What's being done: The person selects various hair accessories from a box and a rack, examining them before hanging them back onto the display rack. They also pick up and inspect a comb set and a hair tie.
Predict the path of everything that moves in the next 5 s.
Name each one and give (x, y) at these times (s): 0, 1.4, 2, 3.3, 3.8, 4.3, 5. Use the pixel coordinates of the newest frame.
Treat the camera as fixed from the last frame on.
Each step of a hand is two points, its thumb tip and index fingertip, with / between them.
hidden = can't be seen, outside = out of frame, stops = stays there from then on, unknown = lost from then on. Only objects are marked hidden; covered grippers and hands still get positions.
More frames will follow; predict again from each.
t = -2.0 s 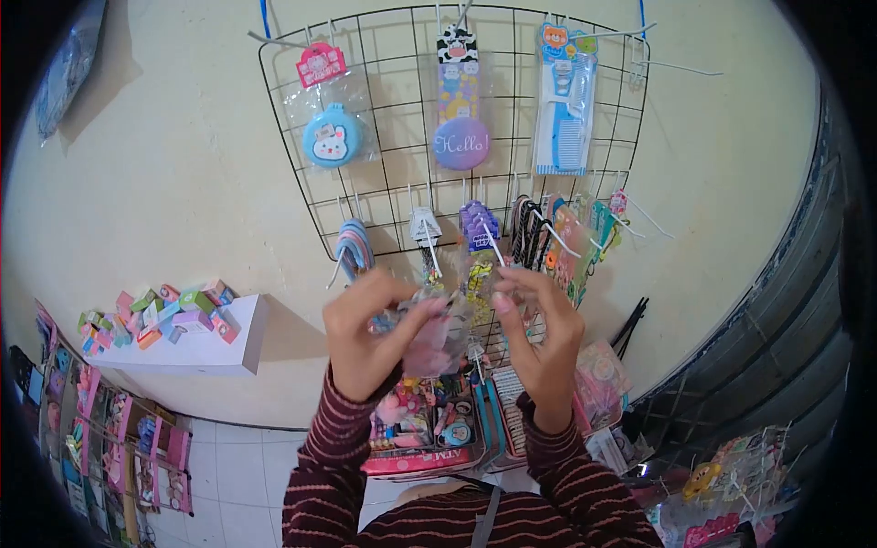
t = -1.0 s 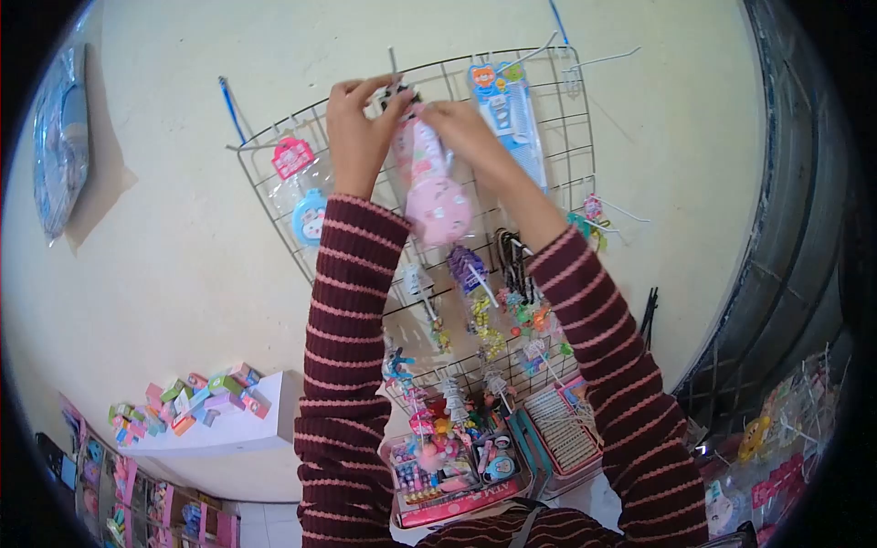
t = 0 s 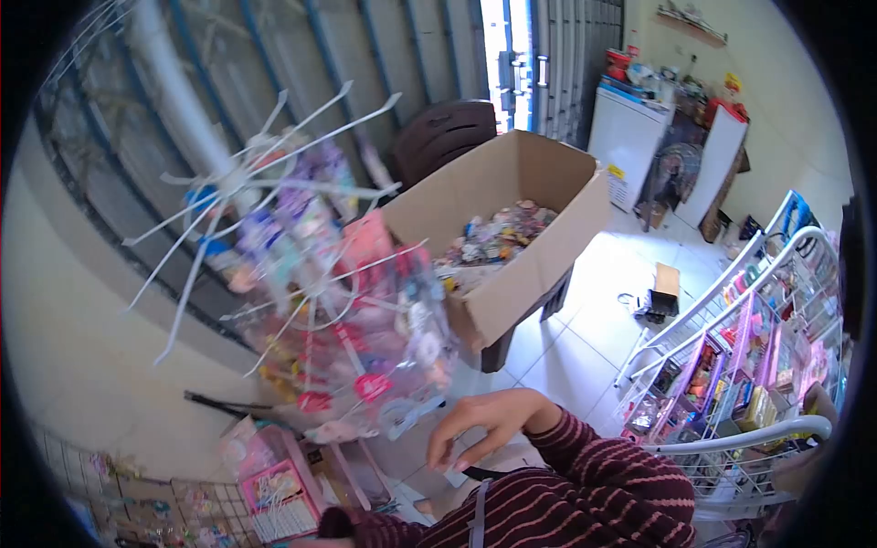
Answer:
green bead strap with purple card: hidden hidden hidden (470, 177) (515, 136) (466, 501) outside
small charm with white tag: hidden hidden hidden (502, 213) (516, 303) (509, 532) hidden

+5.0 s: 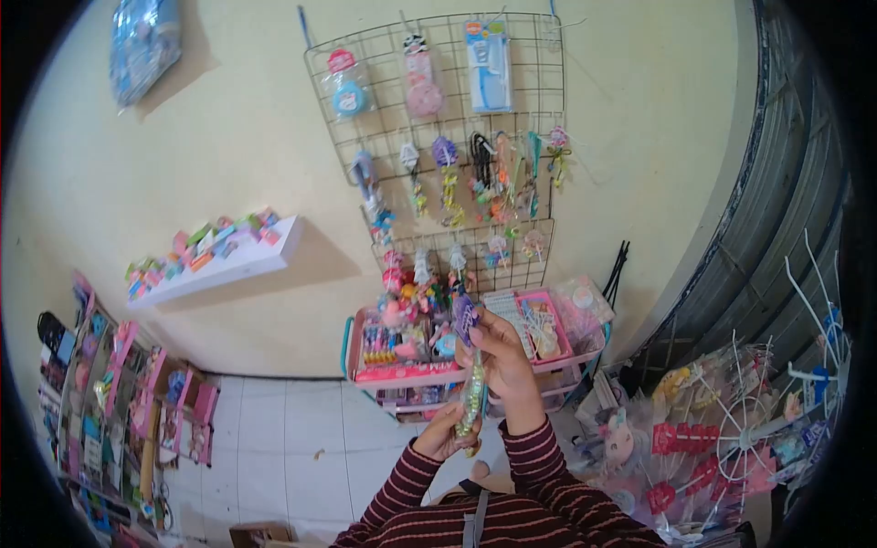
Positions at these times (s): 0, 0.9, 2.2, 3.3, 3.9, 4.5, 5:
green bead strap with purple card: (471, 366) (460, 200) (449, 181) stops
small charm with white tag: hidden (401, 271) (437, 223) (459, 282) (458, 264) hidden hidden
left hand: (459, 404)/(475, 413) (376, 255)/(400, 260) (384, 223)/(408, 219) (298, 220)/(277, 210) (304, 202)/(296, 186) (375, 456)/(379, 377) unknown
right hand: (474, 326)/(460, 310) (458, 180)/(462, 186) (442, 228)/(446, 225) (462, 280)/(464, 280) (474, 282)/(482, 278) (526, 493)/(537, 487) outside

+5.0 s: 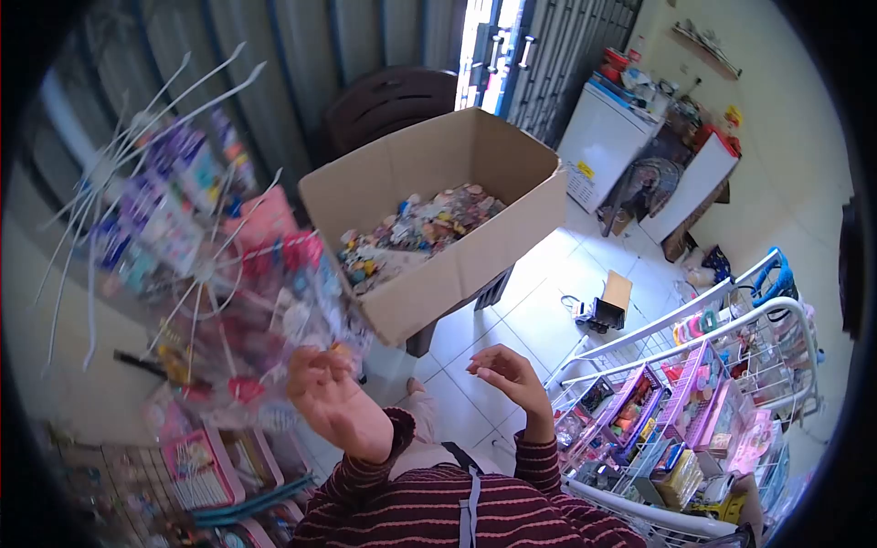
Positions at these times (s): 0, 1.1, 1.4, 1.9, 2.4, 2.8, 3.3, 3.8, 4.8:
purple comb set in packet: hidden hidden hidden hidden (402, 205) (383, 197) (364, 411) outside outside
red cord hair tie with flower charms: hidden hidden hidden hidden (406, 132) (403, 82) (359, 189) (216, 507) (128, 461)
left hand: (333, 427)/(302, 376) (403, 240)/(397, 251) (417, 253)/(406, 267) (413, 264)/(407, 270) (406, 215)/(404, 221) (394, 231)/(395, 228) (424, 450)/(429, 450) outside outside
right hand: (479, 373)/(474, 363) (402, 216)/(395, 218) (411, 239)/(400, 240) (400, 231)/(399, 230) (393, 127)/(393, 128) (409, 54)/(394, 50) (371, 145)/(336, 142) (196, 489)/(171, 494) (114, 445)/(107, 442)

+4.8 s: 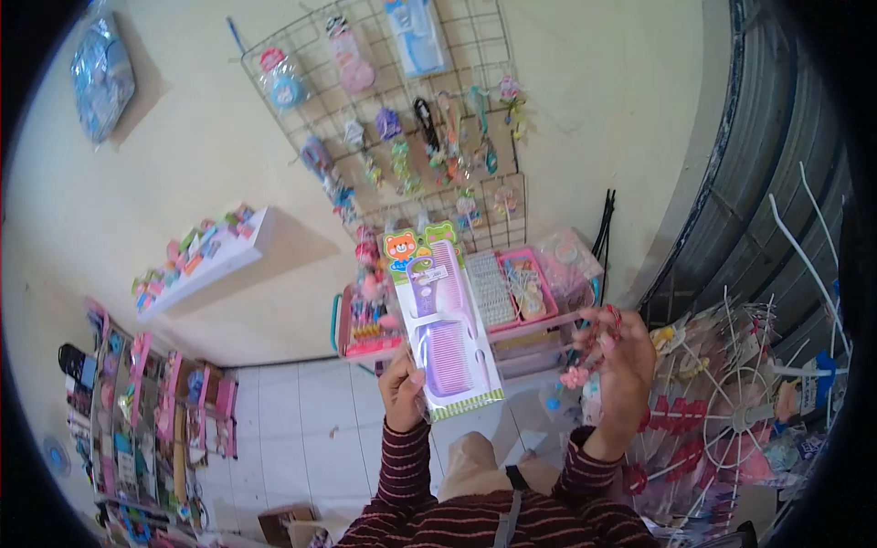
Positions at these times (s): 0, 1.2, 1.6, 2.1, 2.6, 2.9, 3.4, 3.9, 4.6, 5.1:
purple comb set in packet: (443, 322) (419, 19) (419, 29) (418, 27) (419, 54) (419, 54) (419, 54) (419, 54) (419, 54) hidden
red cord hair tie with flower charms: (585, 356) (552, 204) (549, 192) (531, 183) (465, 195) (440, 200) (404, 209) (391, 220) (393, 244) (405, 261)
left hand: (419, 371)/(419, 384) (393, 43)/(400, 47) (407, 52)/(403, 66) (407, 59)/(406, 65) (468, 241)/(469, 212) (434, 233)/(440, 232) (388, 225)/(394, 223) (369, 226)/(380, 226) (367, 234)/(374, 232) (390, 241)/(399, 250)
right hand: (606, 336)/(605, 315) (564, 193)/(570, 184) (567, 181)/(570, 173) (547, 174)/(551, 165) (461, 173)/(459, 159) (437, 179)/(436, 171) (419, 192)/(418, 185) (413, 204)/(406, 199) (427, 241)/(419, 246) (427, 266)/(420, 271)

